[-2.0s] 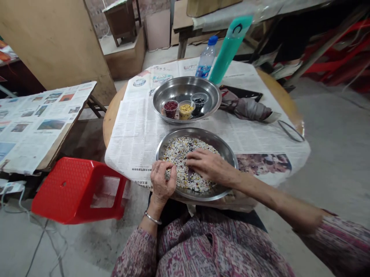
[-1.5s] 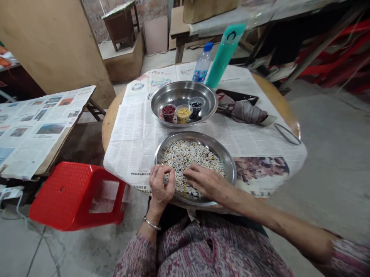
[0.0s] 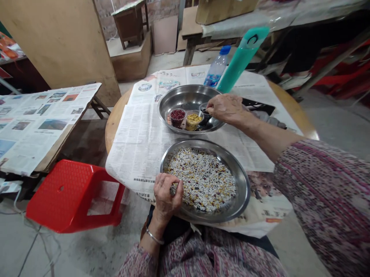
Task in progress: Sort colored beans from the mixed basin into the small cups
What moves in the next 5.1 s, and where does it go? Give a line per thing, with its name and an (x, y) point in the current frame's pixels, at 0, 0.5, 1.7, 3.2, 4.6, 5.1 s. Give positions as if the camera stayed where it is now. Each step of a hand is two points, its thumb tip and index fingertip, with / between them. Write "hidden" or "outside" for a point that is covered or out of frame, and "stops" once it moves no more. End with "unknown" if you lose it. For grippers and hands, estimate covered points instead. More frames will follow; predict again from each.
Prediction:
left hand: (180, 181)/(180, 186) (179, 181)/(180, 185) (179, 180)/(180, 185) (200, 167)/(205, 164) (199, 199)/(202, 189) (197, 177)/(191, 159)
right hand: (208, 108)/(208, 110) (196, 198)/(198, 203) (191, 173)/(189, 169) (231, 175)/(220, 165) (228, 176)/(220, 166) (225, 177)/(219, 167)

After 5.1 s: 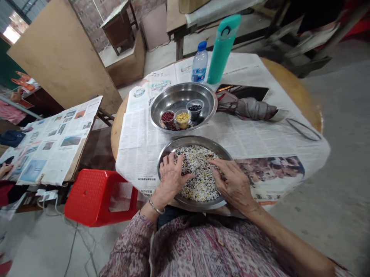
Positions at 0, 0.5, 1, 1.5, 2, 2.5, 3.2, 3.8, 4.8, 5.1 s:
left hand: (192, 172)/(185, 156) (208, 178)/(213, 178) (204, 169)/(208, 166) (186, 186)/(188, 187) (185, 190)/(186, 190) (185, 193)/(182, 181) (183, 191)/(181, 181) (183, 193)/(173, 176) (181, 190)/(177, 178) (181, 190)/(173, 177)
right hand: (214, 169)/(207, 161) (221, 169)/(212, 161) (222, 170)/(212, 161) (210, 193)/(206, 199) (195, 177)/(187, 176) (194, 193)/(191, 198) (192, 172)/(188, 174) (175, 177)/(171, 179) (190, 157)/(185, 153) (172, 179)/(165, 172)

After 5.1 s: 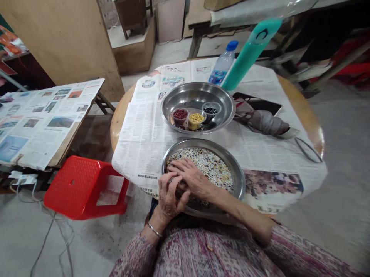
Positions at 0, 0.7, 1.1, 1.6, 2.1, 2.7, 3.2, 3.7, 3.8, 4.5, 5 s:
right hand: (175, 179)/(168, 171) (215, 185)/(209, 188) (186, 180)/(180, 170) (201, 163)/(195, 155) (208, 200)/(204, 207) (178, 182)/(170, 172) (209, 167)/(201, 157) (205, 188)/(197, 186) (209, 188)/(202, 186) (207, 191)/(209, 194) (206, 190)/(207, 193)

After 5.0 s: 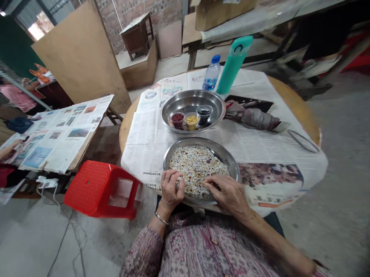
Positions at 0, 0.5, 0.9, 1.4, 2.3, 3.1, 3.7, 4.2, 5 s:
left hand: (181, 179)/(184, 176) (182, 180)/(185, 177) (185, 172)/(186, 164) (197, 156)/(198, 154) (204, 163)/(207, 164) (202, 167)/(210, 163) (198, 163)/(203, 164) (195, 169)/(199, 164) (194, 182)/(197, 184)
right hand: (204, 181)/(205, 185) (203, 181)/(203, 181) (204, 180)/(201, 178) (206, 181)/(201, 178) (217, 180)/(213, 172) stops

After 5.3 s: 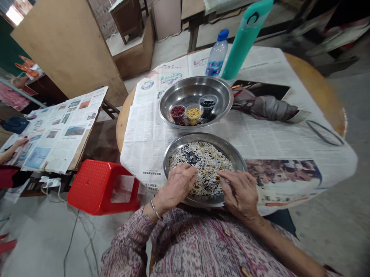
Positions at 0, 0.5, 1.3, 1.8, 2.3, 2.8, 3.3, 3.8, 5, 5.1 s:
left hand: (196, 176)/(199, 176) (194, 162)/(198, 165) (194, 161)/(201, 160) (200, 159)/(204, 161) (183, 160)/(185, 153) (206, 161)/(213, 160) (202, 159)/(208, 162) (202, 186)/(203, 185) (189, 186)/(186, 187) (188, 186)/(187, 185)
right hand: (222, 180)/(216, 174) (222, 180)/(215, 174) (222, 180)/(215, 175) (222, 180)/(216, 175) (222, 179)/(217, 174) (222, 179)/(217, 175) (223, 180)/(217, 174) (222, 179)/(216, 175) (189, 168)/(185, 168) (188, 169)/(184, 169)

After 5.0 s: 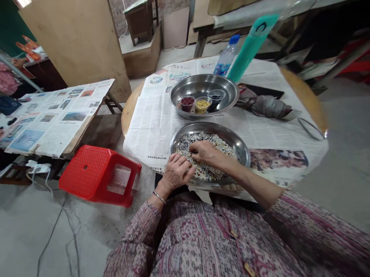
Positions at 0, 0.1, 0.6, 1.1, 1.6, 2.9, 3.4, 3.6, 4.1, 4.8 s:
left hand: (195, 168)/(191, 170) (194, 167)/(191, 168) (187, 164)/(191, 162) (189, 163)/(193, 163) (185, 162)/(187, 156) (191, 163)/(191, 168) (189, 163)/(189, 161) stops
right hand: (194, 155)/(189, 155) (193, 154)/(189, 155) (196, 171)/(190, 174) (203, 156)/(195, 159) (185, 162)/(180, 160) (212, 159)/(201, 160) (196, 163)/(189, 163) (206, 144)/(201, 145) (207, 171)/(201, 175) (195, 153)/(193, 151)

